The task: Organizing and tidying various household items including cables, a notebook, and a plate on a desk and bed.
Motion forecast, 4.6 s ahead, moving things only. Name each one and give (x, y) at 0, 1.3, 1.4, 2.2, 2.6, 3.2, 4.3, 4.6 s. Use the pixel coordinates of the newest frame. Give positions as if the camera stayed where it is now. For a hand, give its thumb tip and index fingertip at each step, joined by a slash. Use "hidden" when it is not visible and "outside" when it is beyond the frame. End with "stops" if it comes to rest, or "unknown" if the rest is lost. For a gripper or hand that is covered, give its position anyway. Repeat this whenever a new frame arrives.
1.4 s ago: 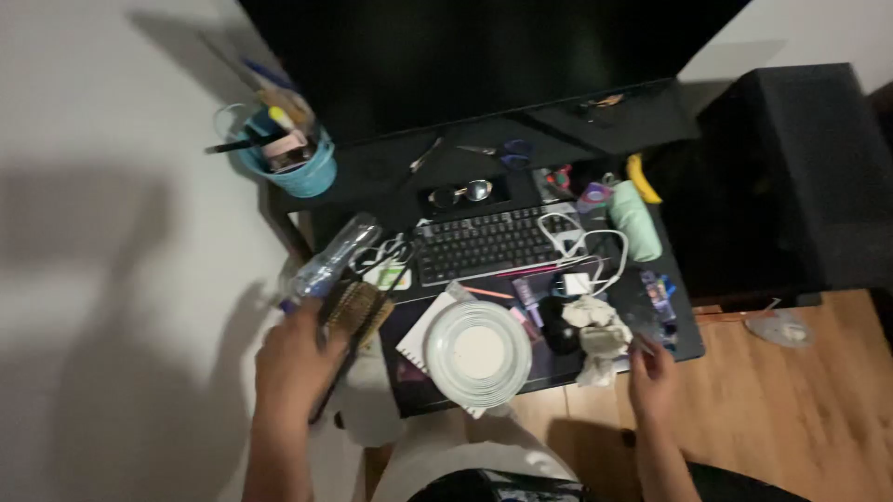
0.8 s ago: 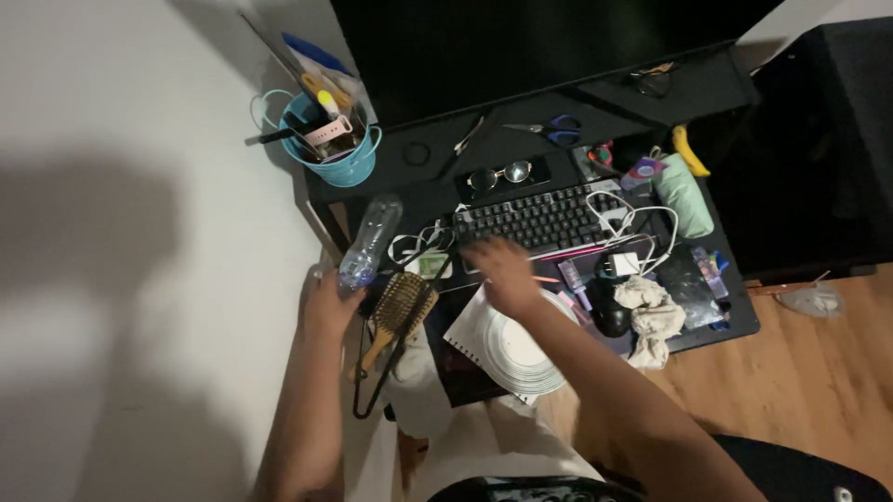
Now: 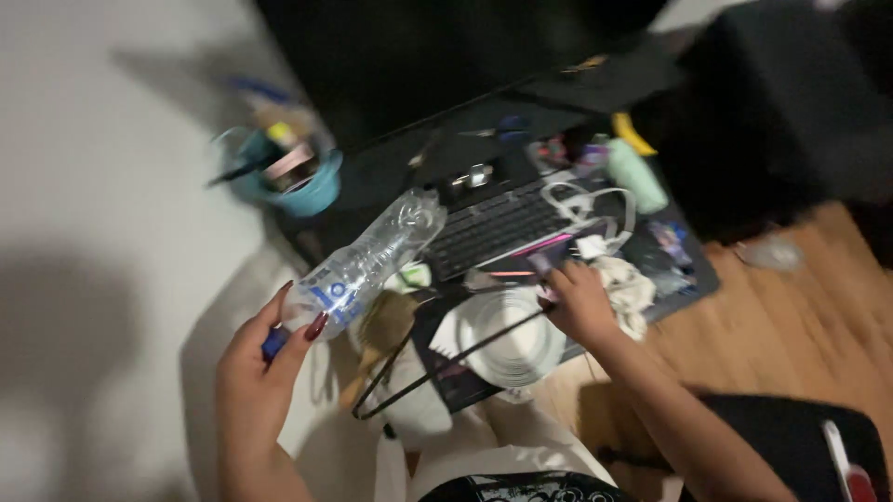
clear plastic bottle with blue cap: (363, 269) outside outside outside outside outside outside outside
black clothes hanger: (435, 349) outside outside outside outside hidden hidden hidden
left hand: (312, 328)/(290, 289) outside outside outside outside outside outside outside
right hand: (545, 300)/(548, 280) outside outside outside outside outside outside outside

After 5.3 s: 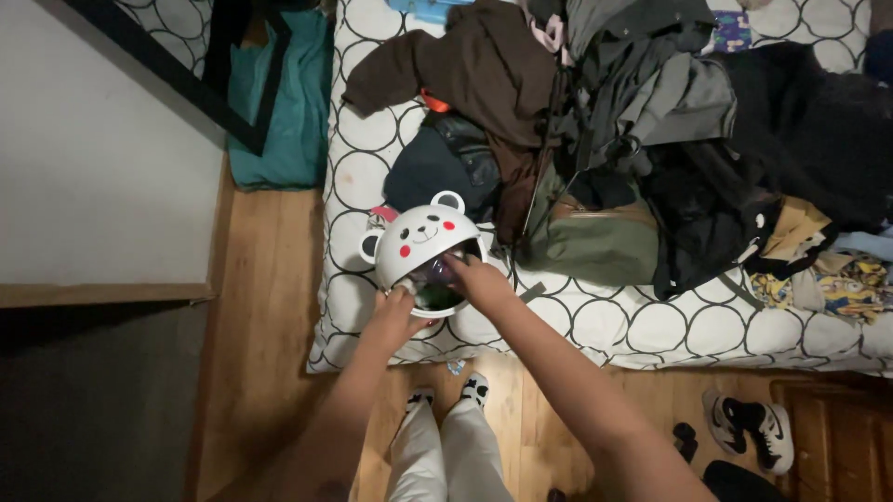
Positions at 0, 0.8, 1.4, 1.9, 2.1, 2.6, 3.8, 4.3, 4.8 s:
clear plastic bottle with blue cap: (438, 273) (445, 274) (451, 275) (456, 281) (456, 281) (456, 281) hidden hidden hidden
right hand: (451, 284)/(446, 255) (455, 265)/(458, 259) (472, 295)/(465, 268) (485, 282)/(496, 254) (486, 278)/(489, 261) (480, 279)/(480, 263) unknown

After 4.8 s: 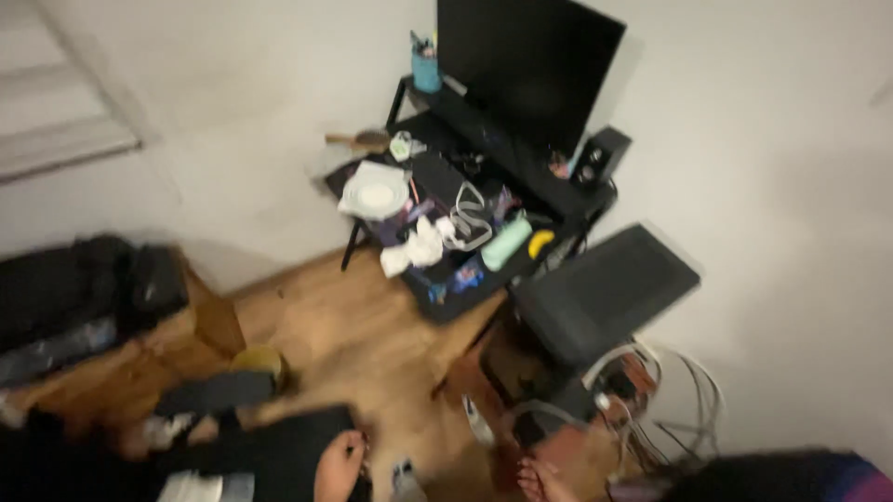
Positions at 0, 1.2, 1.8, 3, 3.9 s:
white charger with cable: (466, 219) (466, 219) (449, 132) (395, 218) (364, 229)
left hand: (361, 438)/(362, 435) (352, 205)/(355, 208) (366, 157)/(372, 162) (415, 212)/(411, 221) (365, 207)/(357, 222)
right hand: (525, 448)/(517, 455) (475, 238)/(469, 238) (483, 144)/(477, 152) unknown

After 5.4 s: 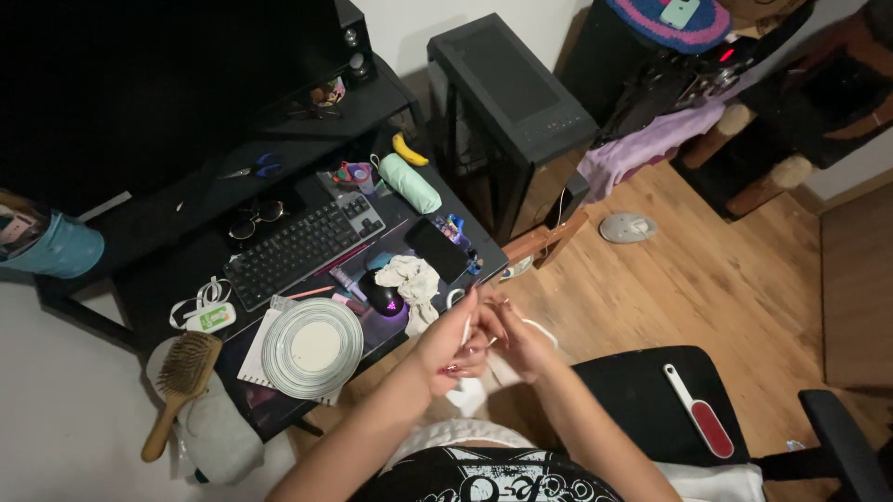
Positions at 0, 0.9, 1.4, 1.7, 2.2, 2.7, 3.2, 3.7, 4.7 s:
white charger with cable: (474, 349) (469, 289) (485, 330) (529, 355) (558, 299) (587, 221) (769, 75) (844, 91) outside
left hand: (467, 292)/(489, 331) (428, 281)/(440, 300) (498, 313)/(510, 303) (539, 371)/(536, 277) (561, 331)/(585, 242) (579, 175)/(587, 187) (727, 21)/(761, 20) (823, 43)/(829, 68) outside
right hand: (511, 303)/(477, 305) (581, 280)/(562, 301) (505, 345)/(488, 355) (523, 337)/(505, 338) (555, 283)/(530, 295) (619, 195)/(583, 199) (796, 105)/(784, 121) outside outside

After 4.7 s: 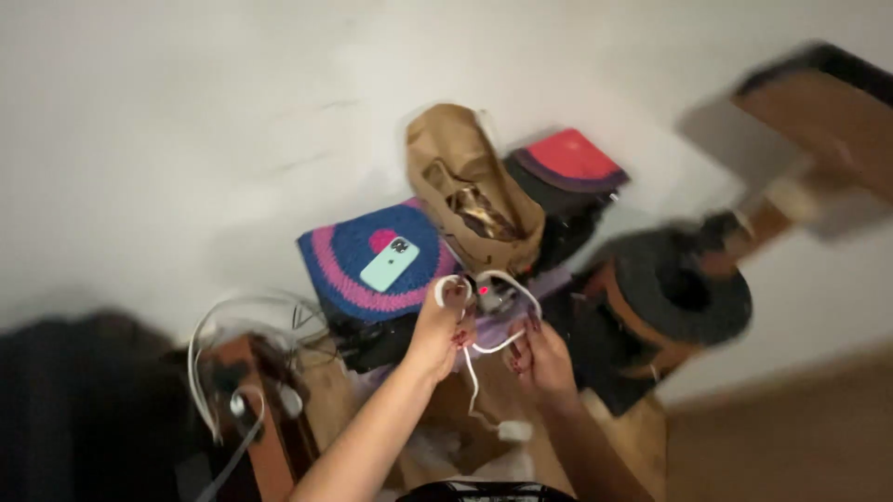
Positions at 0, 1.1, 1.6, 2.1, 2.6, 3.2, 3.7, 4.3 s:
white charger with cable: (483, 332) (483, 497) outside outside outside outside outside outside
left hand: (461, 296)/(460, 297) (488, 445)/(466, 433) outside/(431, 462) outside outside outside outside outside
right hand: (528, 329)/(517, 337) outside outside outside (444, 449)/(447, 460) outside outside outside

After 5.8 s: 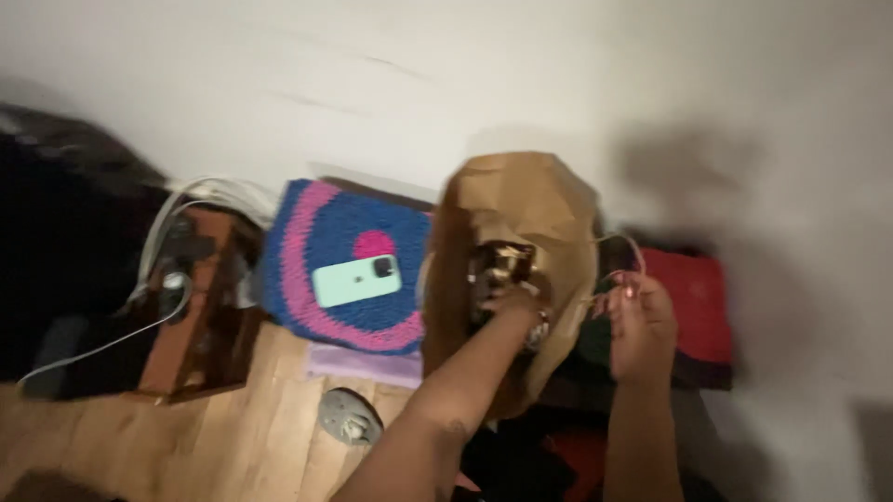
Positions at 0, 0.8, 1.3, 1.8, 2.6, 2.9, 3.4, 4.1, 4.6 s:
right hand: (630, 291)/(616, 283) outside outside outside outside outside outside outside outside

